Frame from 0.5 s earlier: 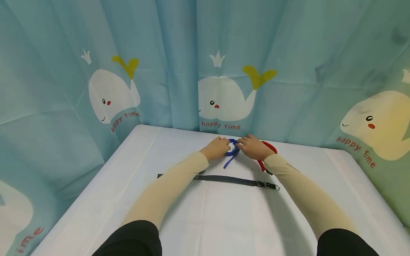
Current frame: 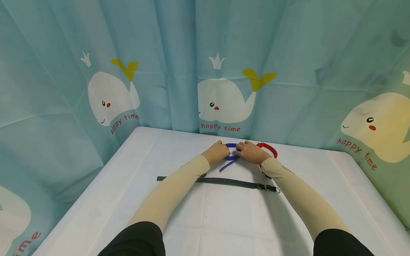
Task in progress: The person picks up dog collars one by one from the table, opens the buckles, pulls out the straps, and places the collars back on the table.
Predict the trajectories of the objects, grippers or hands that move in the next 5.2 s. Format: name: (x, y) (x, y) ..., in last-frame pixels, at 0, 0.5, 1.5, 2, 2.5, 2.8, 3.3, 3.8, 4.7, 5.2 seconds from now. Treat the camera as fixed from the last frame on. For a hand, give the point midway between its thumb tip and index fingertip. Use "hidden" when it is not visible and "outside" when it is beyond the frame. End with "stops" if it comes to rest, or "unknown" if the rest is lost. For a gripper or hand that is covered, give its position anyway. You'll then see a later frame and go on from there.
blue dog collar: (231, 154) (232, 162) (233, 176) (233, 176) (233, 173) (231, 170) (230, 168) stops
left hand: (226, 156) (223, 167) (232, 183) (229, 178) (230, 175) (229, 173) (226, 170) stops
right hand: (238, 155) (244, 166) (239, 181) (238, 178) (233, 175) (236, 175) (234, 177) (234, 175) (230, 177) (230, 174)

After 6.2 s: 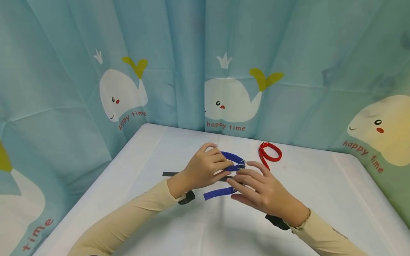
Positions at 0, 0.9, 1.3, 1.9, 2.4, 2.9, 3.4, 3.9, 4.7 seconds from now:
blue dog collar: (233, 167) (236, 180) (239, 179) (237, 179) (232, 175) (234, 175) (234, 178) (231, 177) (233, 180)
left hand: (232, 170) (235, 182) (236, 181) (230, 178) (223, 176) (228, 175) (225, 175) (224, 176) (222, 178)
right hand: (231, 188) (238, 182) (241, 180) (240, 181) (238, 176) (239, 174) (240, 179) (235, 180) (237, 177)

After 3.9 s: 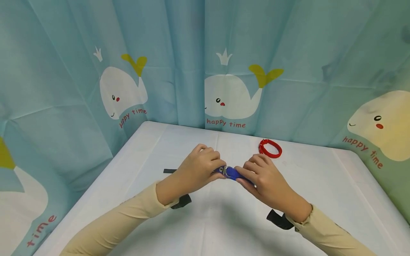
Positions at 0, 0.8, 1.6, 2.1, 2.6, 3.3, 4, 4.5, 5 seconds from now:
right hand: (236, 176) (238, 173) (237, 172) (237, 171) (237, 171) (231, 171) (232, 170) stops

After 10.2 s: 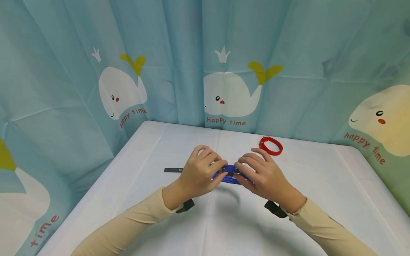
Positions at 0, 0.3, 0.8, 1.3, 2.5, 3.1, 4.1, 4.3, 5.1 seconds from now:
blue dog collar: (228, 174) (224, 174) (216, 184) hidden (228, 149) (231, 156) (228, 158) stops
left hand: (226, 169) (226, 168) (226, 169) (223, 169) (190, 155) (193, 158) (182, 160) (181, 159) (188, 157)
right hand: (236, 172) (236, 174) (230, 171) (237, 171) (282, 160) (278, 169) (275, 174) stops

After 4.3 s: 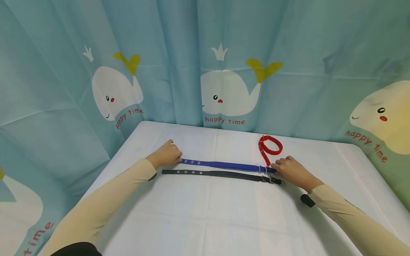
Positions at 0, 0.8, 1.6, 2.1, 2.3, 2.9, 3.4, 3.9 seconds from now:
red dog collar: (269, 147) (269, 147) (269, 147) (273, 148) (272, 149) (274, 146) (259, 154) (246, 162)
left hand: (179, 161) (186, 158) (254, 144) (266, 151) (265, 151) (265, 146) (248, 159) (236, 168)
right hand: (275, 174) (276, 172) (282, 153) (280, 156) (278, 156) (282, 152) (267, 158) (251, 173)

